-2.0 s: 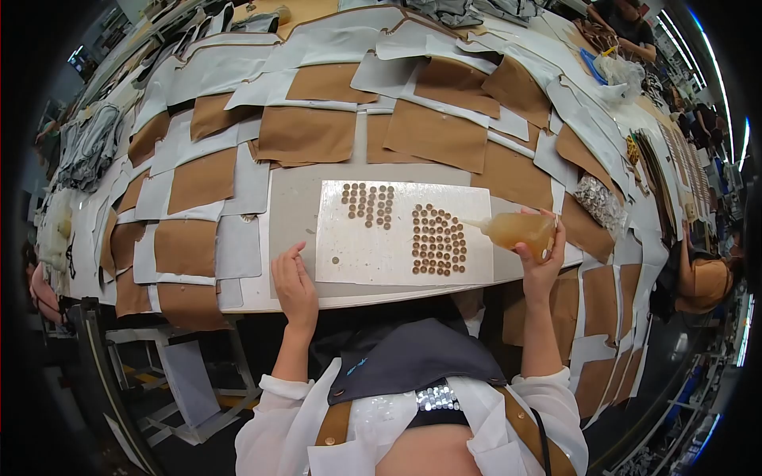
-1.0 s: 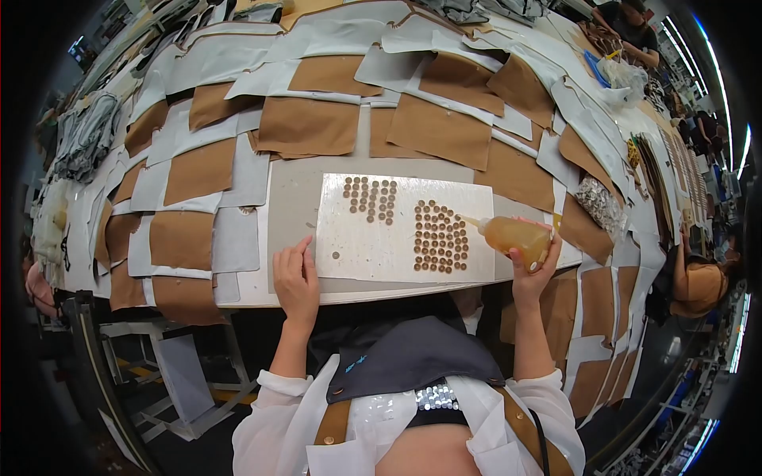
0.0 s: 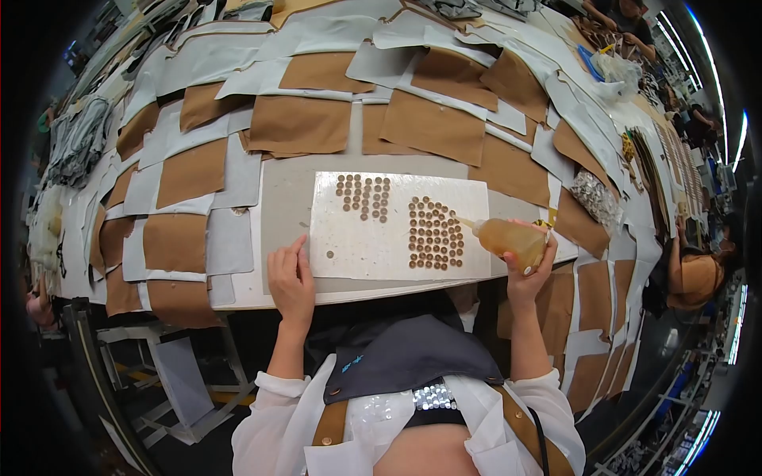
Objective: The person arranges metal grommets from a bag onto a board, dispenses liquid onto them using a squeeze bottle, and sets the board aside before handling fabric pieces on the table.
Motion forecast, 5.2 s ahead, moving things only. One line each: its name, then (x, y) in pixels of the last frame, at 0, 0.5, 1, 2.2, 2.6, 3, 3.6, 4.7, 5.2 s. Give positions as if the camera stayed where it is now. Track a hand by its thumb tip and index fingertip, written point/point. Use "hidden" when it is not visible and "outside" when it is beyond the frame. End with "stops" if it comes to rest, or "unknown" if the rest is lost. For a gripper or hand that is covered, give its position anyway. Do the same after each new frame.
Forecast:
squeeze bottle of amber glue: (510, 240) (525, 238) (510, 247) (531, 248) (514, 248) (511, 251) (524, 254) (511, 264) (509, 265)
right hand: (503, 252)/(533, 226) (544, 245)/(540, 229) (505, 259)/(536, 233) (550, 254)/(552, 240) (508, 258)/(539, 236) (502, 262)/(535, 239) (521, 263)/(551, 244) (502, 277)/(537, 251) (500, 278)/(535, 253)

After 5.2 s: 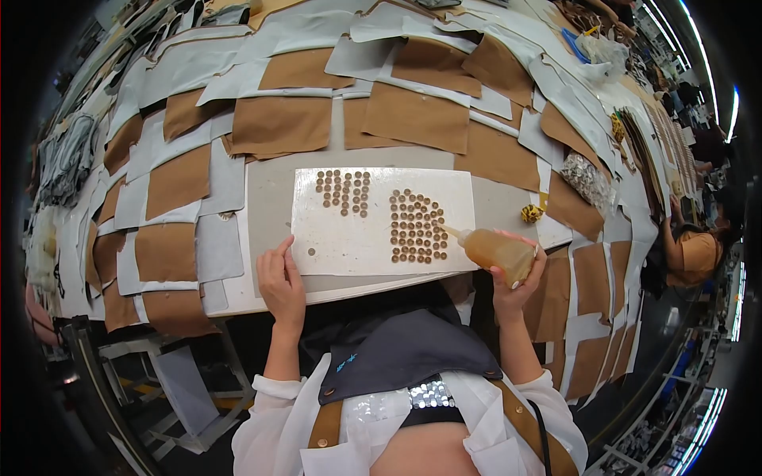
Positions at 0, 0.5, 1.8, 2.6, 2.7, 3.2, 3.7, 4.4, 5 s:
squeeze bottle of amber glue: (498, 253) (497, 252) (501, 255) (522, 249) (514, 254) (500, 261) (496, 264) (518, 256) (501, 266)
right hand: (489, 268)/(525, 239) (508, 261)/(523, 234) (491, 267)/(529, 240) (540, 259)/(538, 240) (525, 263)/(537, 242) (494, 275)/(528, 247) (489, 279)/(525, 250) (531, 266)/(540, 245) (493, 280)/(530, 252)

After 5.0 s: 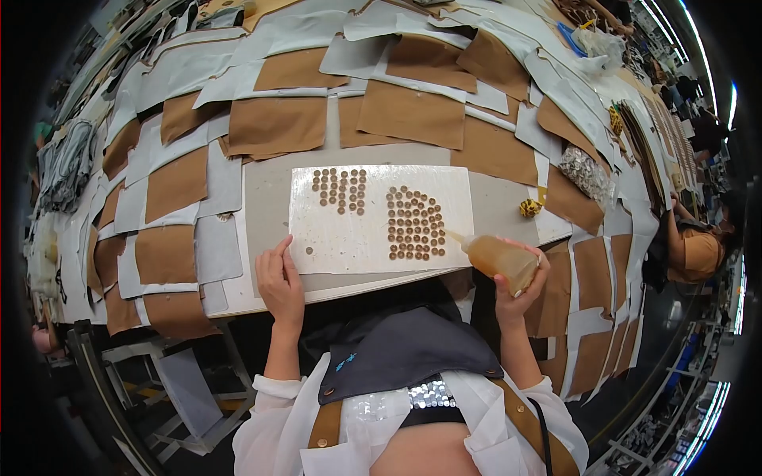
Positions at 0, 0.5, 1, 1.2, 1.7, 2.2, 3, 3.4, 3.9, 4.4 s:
squeeze bottle of amber glue: (500, 261) (496, 260) (528, 253) (512, 258) (498, 266) (494, 271) (520, 259) (500, 268) (498, 271) (505, 273)
right hand: (492, 275)/(528, 247) (485, 278)/(525, 248) (549, 254)/(530, 237) (526, 265)/(534, 245) (492, 282)/(526, 253) (484, 287)/(522, 256) (535, 269)/(542, 247) (492, 285)/(530, 257) (488, 288)/(527, 259) (512, 285)/(532, 256)

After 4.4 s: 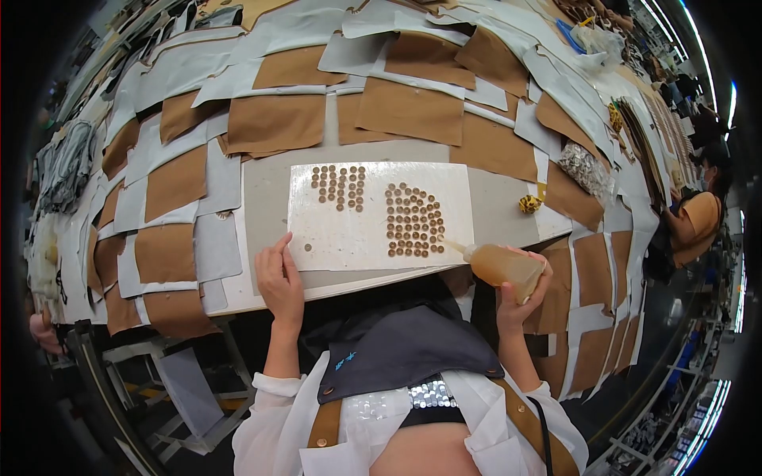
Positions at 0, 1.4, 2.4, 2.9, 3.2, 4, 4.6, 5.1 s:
squeeze bottle of amber glue: (505, 269) (496, 271) (508, 271) (502, 274) (501, 274) (520, 267) (493, 280) (497, 282)
right hand: (512, 281)/(532, 252) (487, 289)/(525, 257) (509, 284)/(536, 256) (497, 290)/(530, 260) (492, 289)/(531, 260) (540, 277)/(543, 254) (484, 299)/(524, 266) (486, 301)/(526, 268)

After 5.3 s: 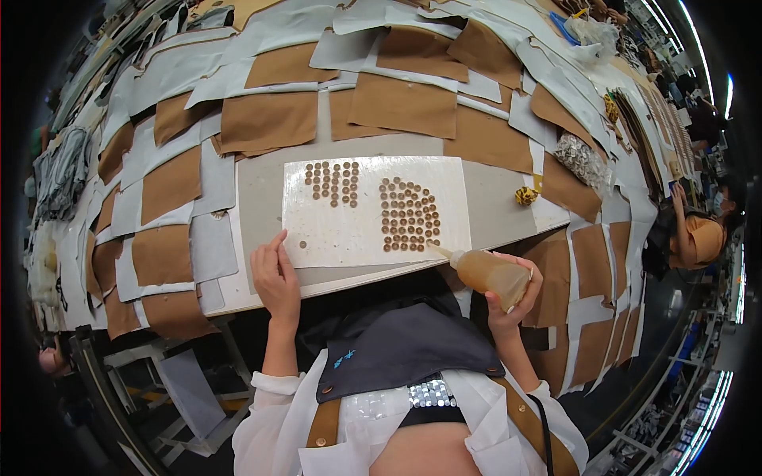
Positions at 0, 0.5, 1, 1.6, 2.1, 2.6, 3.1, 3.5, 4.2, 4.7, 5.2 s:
squeeze bottle of amber glue: (491, 275) (535, 259) (499, 276) (499, 277) (537, 260) (498, 269) (541, 264) (547, 258) (551, 255) (585, 219) (581, 221)
white board with rows of grommets: (375, 211) (375, 211) (375, 211) (375, 211) (375, 211) (375, 211) (375, 211) (375, 211) (374, 218) (389, 210) (417, 135)
left hand: (279, 248)/(283, 234) (280, 248)/(284, 234) (280, 248)/(284, 233) (280, 248)/(285, 233) (280, 248)/(284, 235) (280, 247)/(284, 234) (279, 248)/(283, 233) (247, 251)/(241, 221) (271, 206)/(278, 196) (295, 214)/(286, 173) (302, 152)/(289, 117)
right hand: (483, 294)/(521, 259) (559, 261)/(539, 242) (493, 293)/(528, 260) (489, 295)/(527, 262) (556, 261)/(528, 243) (502, 280)/(525, 252) (546, 258)/(515, 244) (554, 255)/(523, 238) (555, 255)/(528, 237) (598, 229)/(582, 205) (584, 223)/(576, 207)

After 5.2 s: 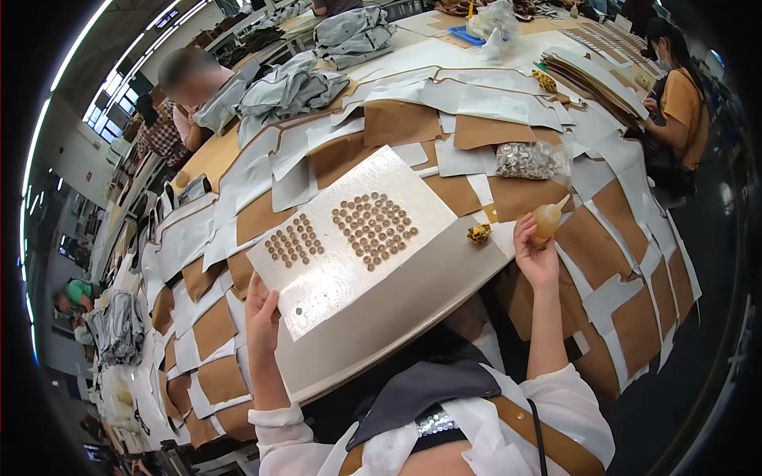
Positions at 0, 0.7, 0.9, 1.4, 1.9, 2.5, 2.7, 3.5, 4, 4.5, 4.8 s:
white board with rows of grommets: (350, 240) (381, 303) (397, 293) (400, 283) (399, 291) (419, 288) (421, 292) (419, 287) (445, 278) (406, 272) (418, 282)
crumpled yellow tape wad: (479, 233) (479, 233) (479, 233) (487, 207) (484, 191) stops
left hand: (275, 290)/(261, 267) (311, 333)/(302, 314) (325, 320)/(317, 300) (318, 310)/(323, 300) (315, 325)/(314, 311) (342, 335)/(323, 318) (346, 334)/(327, 317) (348, 347)/(334, 318) (373, 335)/(353, 311) (353, 328)/(326, 314) (357, 337)/(328, 318)
right hand: (551, 221)/(532, 212) (520, 251)/(509, 239) (479, 246)/(482, 225) (489, 216)/(495, 203) (499, 222)/(500, 193) (551, 316)/(554, 309) (561, 339)/(559, 337) (468, 417)/(471, 417) (489, 342)/(495, 342) (490, 311)/(498, 312) (505, 322)/(513, 325)

